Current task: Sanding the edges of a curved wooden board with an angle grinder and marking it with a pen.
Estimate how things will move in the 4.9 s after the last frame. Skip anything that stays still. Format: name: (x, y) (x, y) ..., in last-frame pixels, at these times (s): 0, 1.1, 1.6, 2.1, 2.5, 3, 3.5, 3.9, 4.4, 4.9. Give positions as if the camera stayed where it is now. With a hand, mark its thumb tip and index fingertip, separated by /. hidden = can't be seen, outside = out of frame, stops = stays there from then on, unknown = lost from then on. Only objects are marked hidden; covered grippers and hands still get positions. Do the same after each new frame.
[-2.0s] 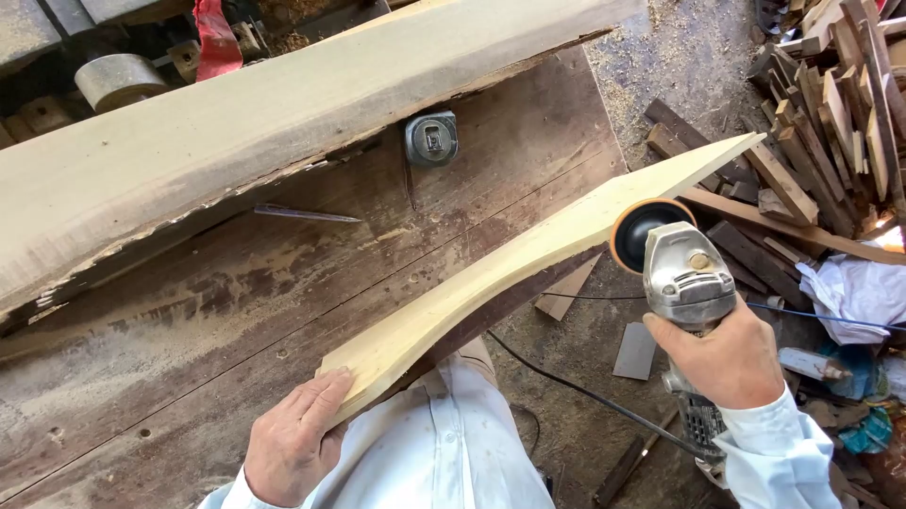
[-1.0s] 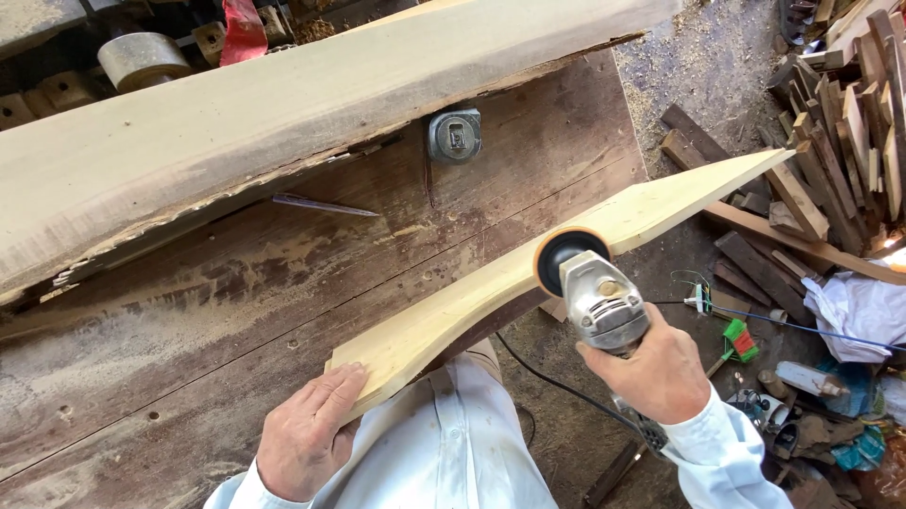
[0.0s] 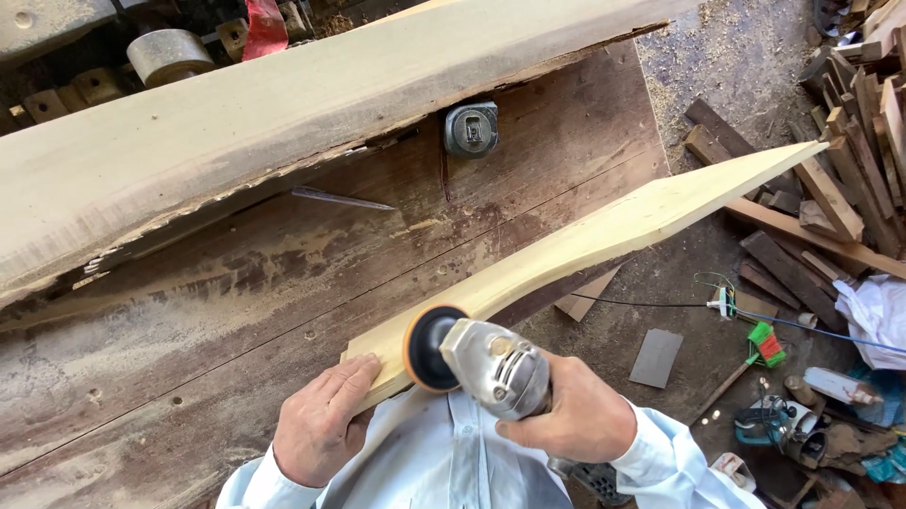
angle grinder with orange sanding disc: (510, 379) (592, 334) (713, 306) (540, 383) (491, 389) (543, 348) (639, 313) (692, 308) (519, 381) (548, 345)
right hand: (504, 425)/(505, 393) (572, 368)/(600, 338) (675, 335)/(717, 321) (530, 437)/(524, 408) (492, 443)/(489, 395) (533, 394)/(539, 344) (613, 346)/(658, 322) (651, 350)/(671, 341) (512, 430)/(504, 389) (533, 389)/(541, 347)

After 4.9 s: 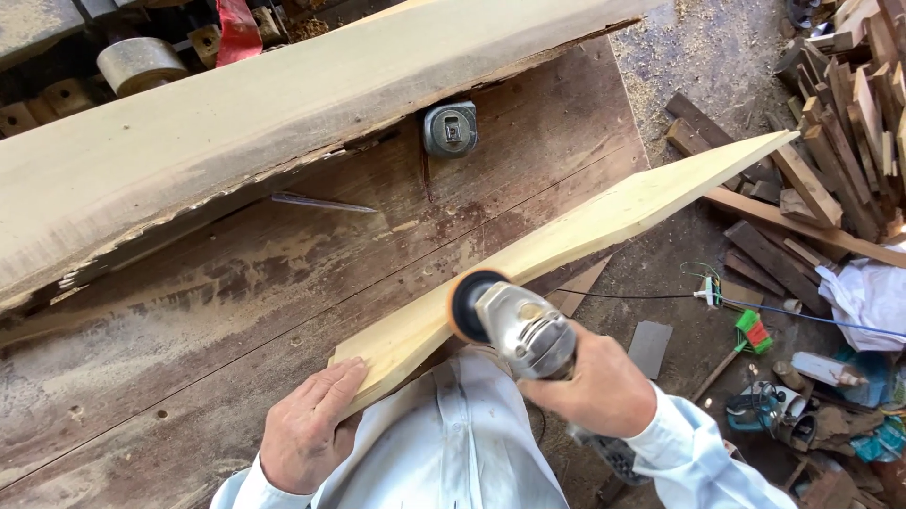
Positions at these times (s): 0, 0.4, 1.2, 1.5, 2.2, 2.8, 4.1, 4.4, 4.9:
curved pale wooden board: (539, 249) (543, 239) (539, 247) (530, 252) (544, 245) (545, 247) (536, 270) (532, 275) (558, 265)
angle grinder with orange sanding disc: (535, 342) (579, 326) (563, 335) (617, 313) (558, 364) (500, 382) (735, 396) (725, 439) (733, 448)
left hand: (327, 422)/(361, 370) (329, 413)/(361, 370) (330, 420)/(361, 369) (332, 416)/(359, 370) (326, 419)/(360, 369) (326, 417)/(363, 367) (361, 401)/(379, 383) (367, 393)/(384, 375) (484, 317)/(500, 295)
right hand: (522, 386)/(529, 344) (557, 368)/(579, 334) (548, 374)/(567, 338) (594, 352)/(632, 327) (542, 419)/(543, 389) (499, 433)/(492, 355) (721, 396)/(712, 358) (718, 440)/(700, 419) (732, 444)/(709, 427)

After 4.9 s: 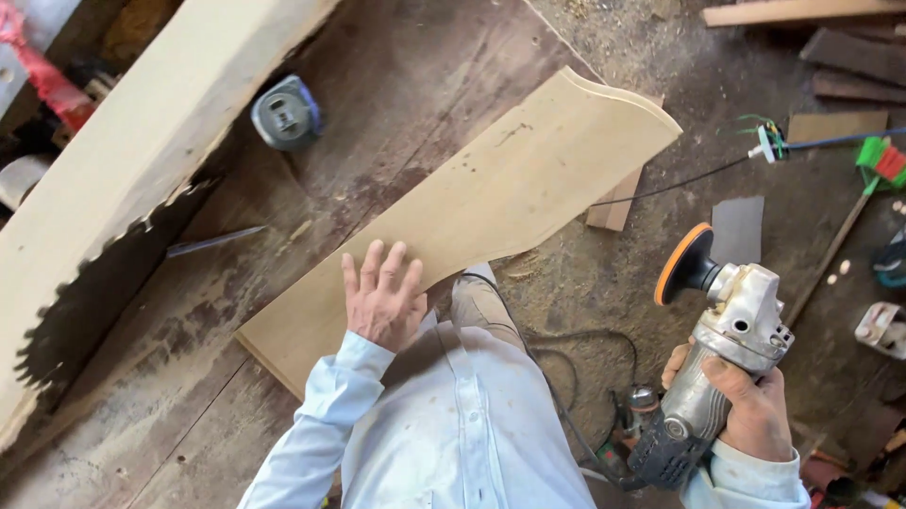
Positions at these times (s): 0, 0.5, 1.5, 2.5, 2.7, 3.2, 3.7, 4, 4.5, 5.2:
curved pale wooden board: (460, 212) (478, 194) (480, 201) (464, 197) (467, 195) (459, 217) (422, 257) stops
angle grinder with orange sanding disc: (718, 365) (770, 381) (727, 378) (718, 365) (710, 368) (640, 375) (593, 391) (439, 443) (269, 435) (105, 473)
left hand: (416, 292)/(417, 265) (483, 264)/(498, 227) (460, 269)/(461, 239) (548, 243)/(546, 216) (476, 266)/(473, 235) (373, 338)/(357, 324) (274, 444)/(257, 437) (427, 462)/(413, 435) (326, 491)/(301, 417) (196, 462)/(157, 488)
right hand: (706, 363)/(691, 344) (750, 385)/(733, 369) (707, 381)/(692, 352) (709, 371)/(703, 343) (709, 364)/(693, 353) (656, 367)/(640, 344) (658, 359)/(641, 316) (536, 383)/(501, 335) (339, 415)/(323, 380) (182, 85)/(178, 76)

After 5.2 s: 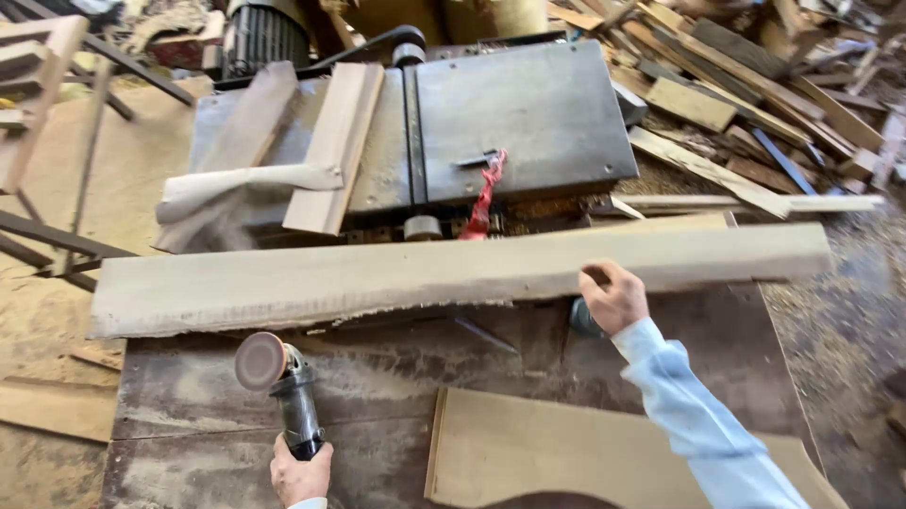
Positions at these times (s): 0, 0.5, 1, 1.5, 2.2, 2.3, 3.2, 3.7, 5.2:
angle grinder with orange sanding disc: (293, 399) (295, 410) (292, 389) (320, 460) stops
small metal tool with red ribbon: (490, 177) (482, 202) (537, 261) outside outside outside outside outside outside
left hand: (326, 446)/(287, 436) (316, 438)/(272, 424) (330, 438)/(276, 429) outside outside outside outside/(436, 508) outside/(434, 507) outside
right hand: (581, 278)/(579, 271) (476, 169)/(476, 165) (572, 268)/(557, 278) outside (508, 442)/(489, 419) stops

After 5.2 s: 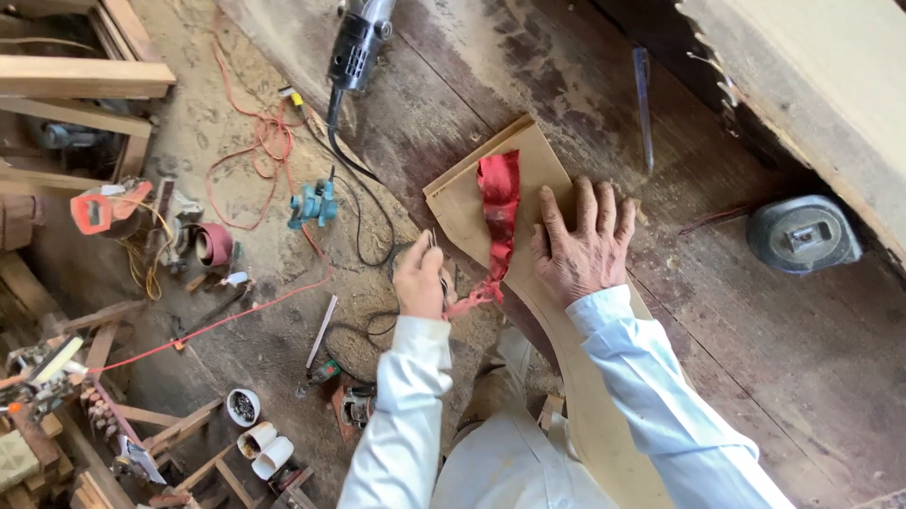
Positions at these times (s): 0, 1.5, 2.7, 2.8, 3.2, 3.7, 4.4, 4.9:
small metal tool with red ribbon: (478, 293) (501, 292) (503, 338) (495, 329) (496, 326) (532, 341) (492, 325) (496, 327)
left hand: (437, 253)/(424, 231) (467, 264)/(451, 247) (455, 267)/(445, 246) (447, 255)/(437, 235) (454, 255)/(443, 236) (504, 291)/(487, 268) (449, 253)/(441, 233) (452, 253)/(442, 233)

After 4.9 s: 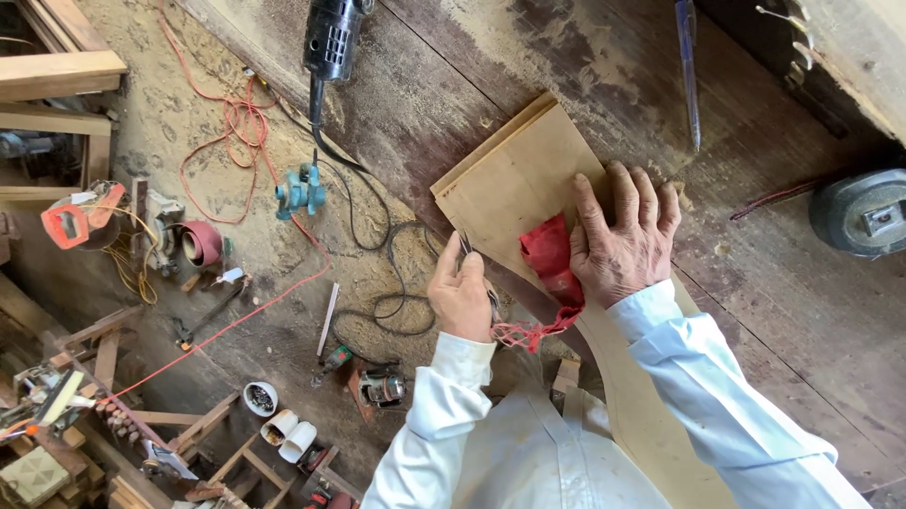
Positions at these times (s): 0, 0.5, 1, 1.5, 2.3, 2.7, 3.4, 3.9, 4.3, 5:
curved pale wooden board: (597, 325) (597, 325) (597, 325) (625, 309) (633, 342) stops
small metal tool with red ribbon: (527, 331) (560, 342) (588, 349) (429, 448) (540, 342) (564, 332) (613, 392) (618, 427) (607, 405) (621, 446)
left hand: (471, 256)/(456, 232) (512, 284)/(494, 260) (585, 358)/(566, 327) (369, 439)/(365, 428) (552, 315)/(535, 291) (556, 312)/(538, 287) (617, 362)/(587, 330) (612, 401)/(596, 365) (606, 377)/(593, 346) (620, 444)/(608, 409)
right hand: (580, 223)/(576, 179) (582, 221)/(582, 183) (579, 225)/(586, 182) (564, 387)/(553, 348) (669, 336)/(688, 292) (666, 335)/(688, 289) (670, 333)/(686, 286) (667, 336)/(685, 291) (669, 335)/(685, 289) (670, 334)/(692, 296)

